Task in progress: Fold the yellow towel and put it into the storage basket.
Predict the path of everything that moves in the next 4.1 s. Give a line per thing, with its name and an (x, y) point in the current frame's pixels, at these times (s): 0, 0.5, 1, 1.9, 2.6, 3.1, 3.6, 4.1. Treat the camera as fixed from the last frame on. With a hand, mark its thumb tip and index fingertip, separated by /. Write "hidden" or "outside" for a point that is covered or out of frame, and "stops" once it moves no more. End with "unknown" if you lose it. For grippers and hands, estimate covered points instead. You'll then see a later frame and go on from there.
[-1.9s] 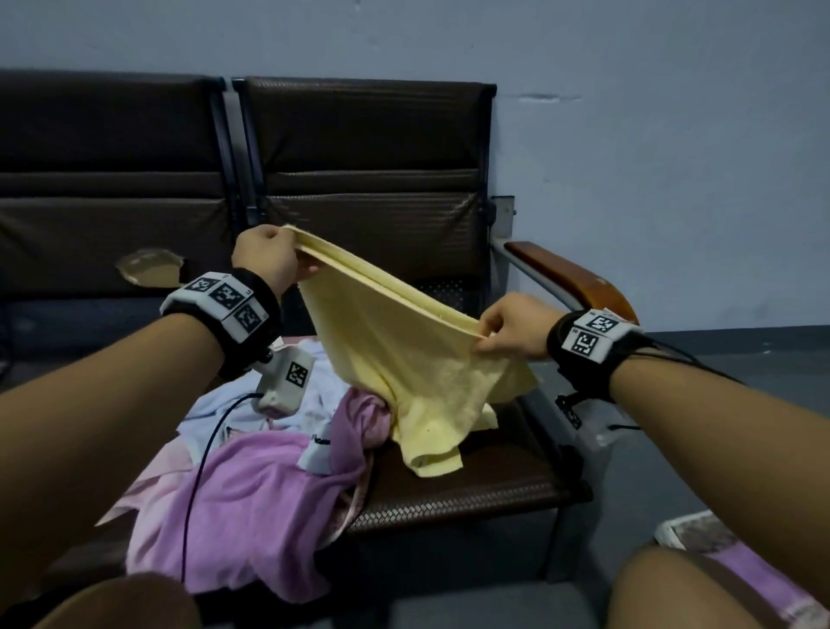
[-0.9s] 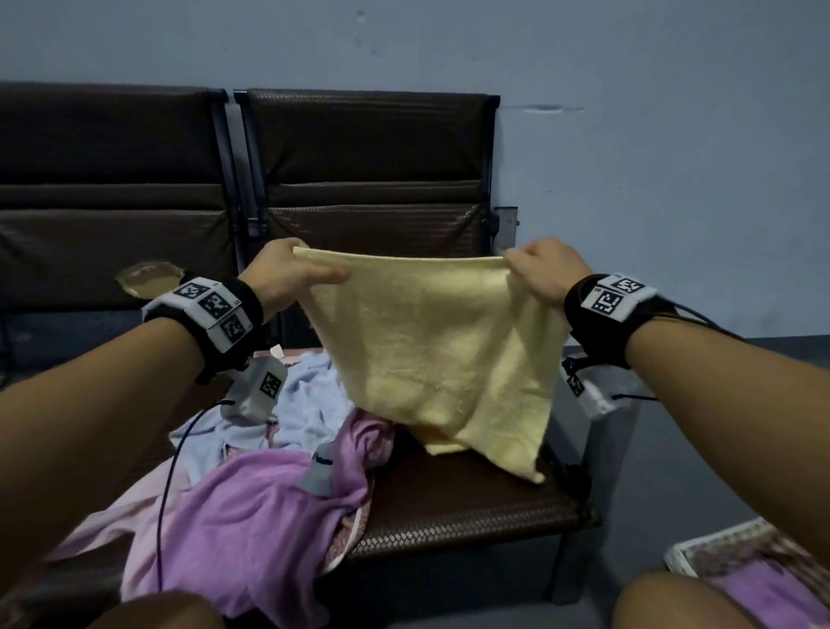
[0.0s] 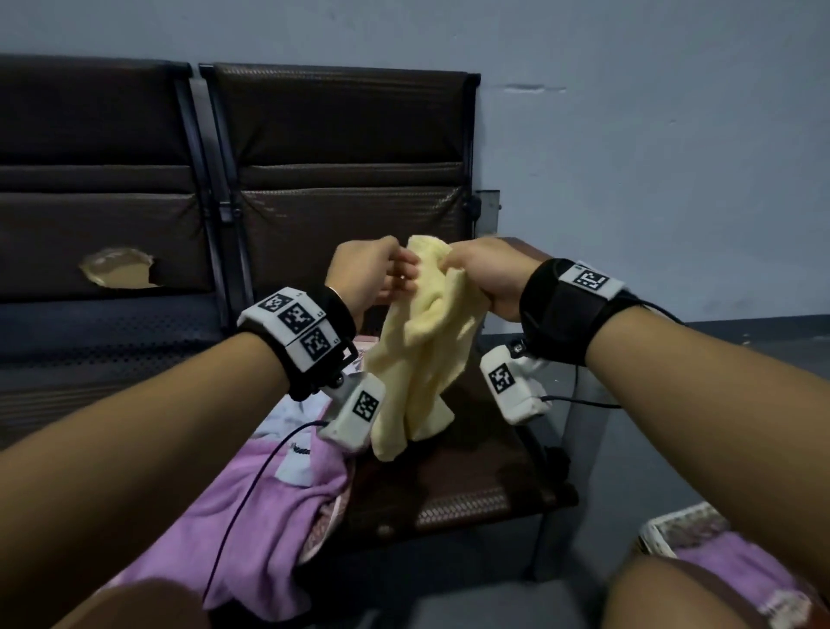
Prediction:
yellow towel: (423, 340) (443, 377) (445, 281) (438, 401) (432, 404) (442, 420) (427, 416) (433, 403)
left hand: (400, 258)/(416, 259) (430, 268)/(427, 259) (408, 247)/(398, 234) (397, 367)/(401, 372) (418, 460)/(418, 403) (400, 402)/(394, 416) (383, 388)/(378, 379) (423, 407)/(420, 390)
right hand: (441, 266)/(430, 268) (464, 309)/(470, 305) (488, 237)/(489, 237) (473, 360)/(480, 368) (462, 445)/(454, 404) (469, 400)/(475, 391) (455, 408)/(456, 370) (431, 442)/(435, 393)

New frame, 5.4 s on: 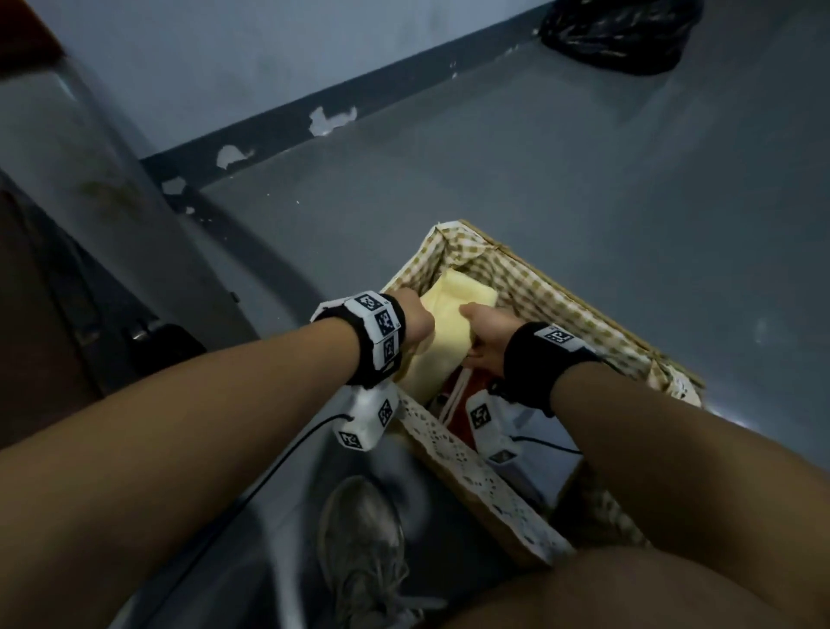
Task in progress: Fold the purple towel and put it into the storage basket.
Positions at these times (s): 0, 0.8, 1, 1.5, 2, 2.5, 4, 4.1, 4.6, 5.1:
yellow towel: (447, 327) (348, 356) stops
left hand: (424, 330)/(415, 322) outside outside outside outside outside unknown
right hand: (458, 306)/(454, 319) outside outside outside outside outside outside outside outside outside

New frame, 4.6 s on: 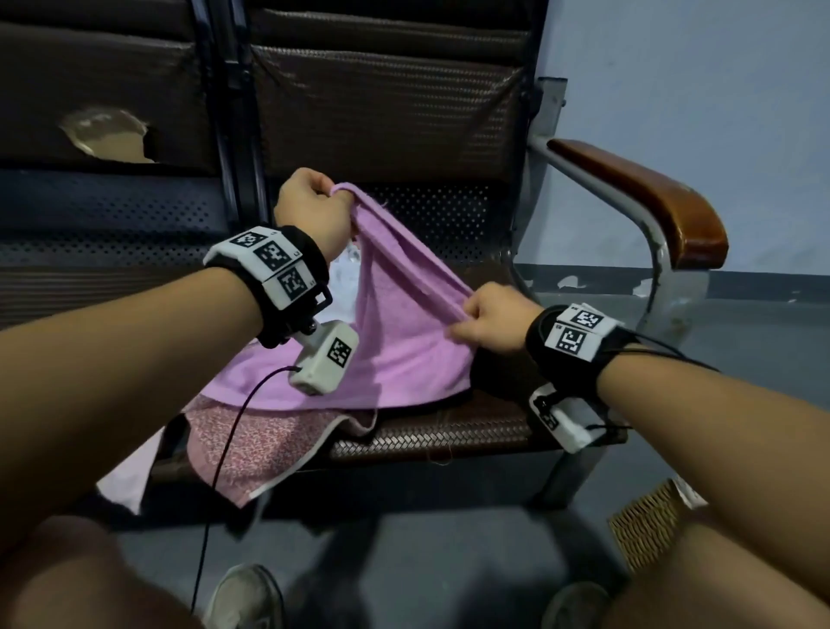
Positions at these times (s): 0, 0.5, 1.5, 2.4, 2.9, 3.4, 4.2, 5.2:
purple towel: (396, 331) (401, 304) (388, 270) (443, 205) (448, 232) (463, 235) (463, 190) (461, 309)
left hand: (343, 199)/(337, 195) (314, 201)/(342, 182) (252, 161)/(277, 166) (312, 45)/(303, 50) (482, 89)/(462, 82) (436, 152)/(450, 148) (420, 143)/(425, 125) (429, 254)/(423, 249)
right hand: (447, 334)/(478, 341) (485, 287)/(511, 307) (535, 225)/(504, 223) (557, 59)/(575, 107) (483, 81)/(465, 109) (496, 141)/(448, 114) (535, 139)/(516, 143) (503, 274)/(503, 276)

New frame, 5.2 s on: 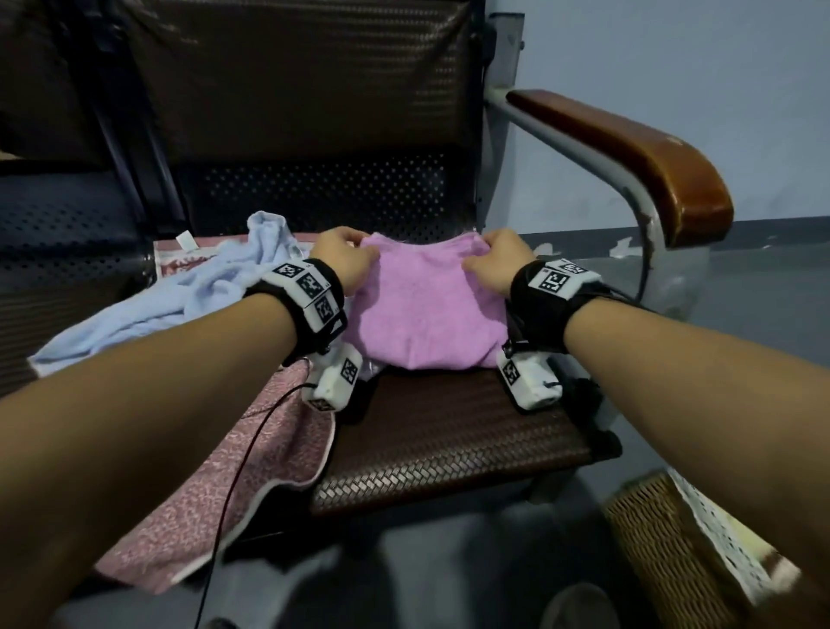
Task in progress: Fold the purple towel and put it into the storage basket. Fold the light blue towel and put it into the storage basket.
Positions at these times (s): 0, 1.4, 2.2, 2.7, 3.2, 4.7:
purple towel: (423, 305) (450, 370) (773, 443) outside outside hidden
light blue towel with stripes: outside outside hidden hidden hidden (133, 352)
left hand: (376, 245)/(370, 238) (428, 408)/(430, 340) outside/(786, 358) outside outside (310, 394)/(296, 345)
right hand: (466, 261)/(467, 263) (470, 351)/(464, 331) (768, 456)/(755, 437) outside outside (342, 317)/(354, 322)

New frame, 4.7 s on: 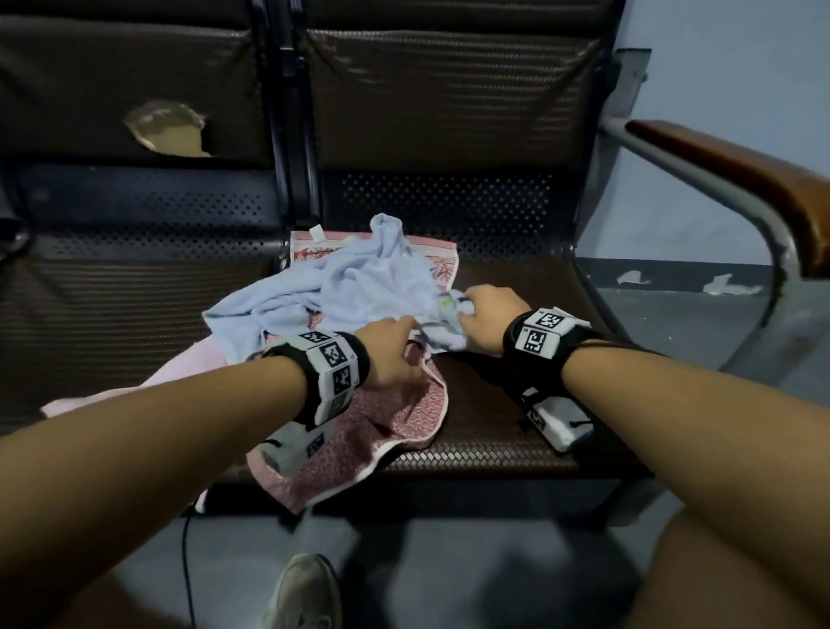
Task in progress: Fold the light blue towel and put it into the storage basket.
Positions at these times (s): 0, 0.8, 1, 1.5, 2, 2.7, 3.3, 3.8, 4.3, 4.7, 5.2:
light blue towel with stripes: (386, 298) (516, 314) (526, 302) (517, 333) (511, 337) (497, 336) (492, 302) (487, 311) (475, 261) (533, 224) (524, 213)
left hand: (424, 373)/(412, 331) (514, 295)/(502, 275) (441, 298)/(435, 302) (470, 240)/(468, 272) (521, 251)/(519, 270) (429, 241)/(430, 263) (385, 219)/(391, 238) (389, 248)/(390, 248) (324, 149)/(352, 176) (413, 97)/(396, 78) outside/(431, 65)
right hand: (457, 310)/(465, 317) (545, 288)/(547, 293) (601, 256)/(588, 259) (558, 269)/(572, 286) (490, 323)/(520, 344) (522, 296)/(559, 335) (576, 289)/(599, 307) (597, 275)/(601, 300) (629, 235)/(603, 215) (704, 90)/(714, 131) (655, 42)/(642, 86)

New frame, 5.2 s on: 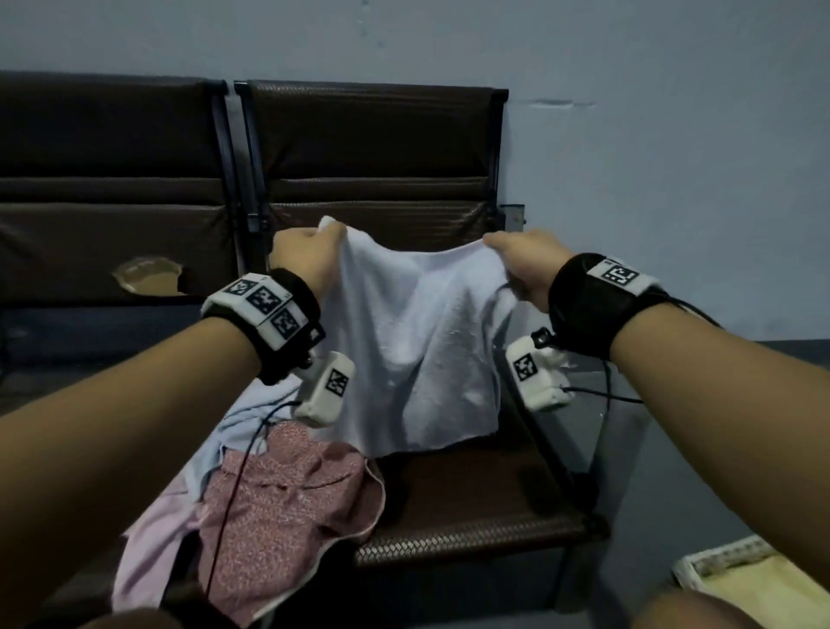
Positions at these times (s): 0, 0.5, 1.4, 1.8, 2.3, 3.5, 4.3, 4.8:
light blue towel with stripes: (415, 344) (427, 372) (438, 290) (442, 436) (430, 421) (432, 432) (427, 420) (598, 463)
left hand: (336, 220)/(343, 256) (419, 271)/(434, 283) (408, 243)/(405, 236) (398, 438)/(404, 433) (383, 391)/(383, 394) (398, 418)/(390, 432) (421, 429)/(417, 410) (648, 390)/(627, 386)
right hand: (480, 237)/(483, 258) (458, 288)/(451, 287) (480, 241)/(477, 254) (478, 432)/(487, 442) (458, 389)/(462, 390) (463, 405)/(471, 411) (433, 446)/(433, 404) (594, 444)/(584, 427)

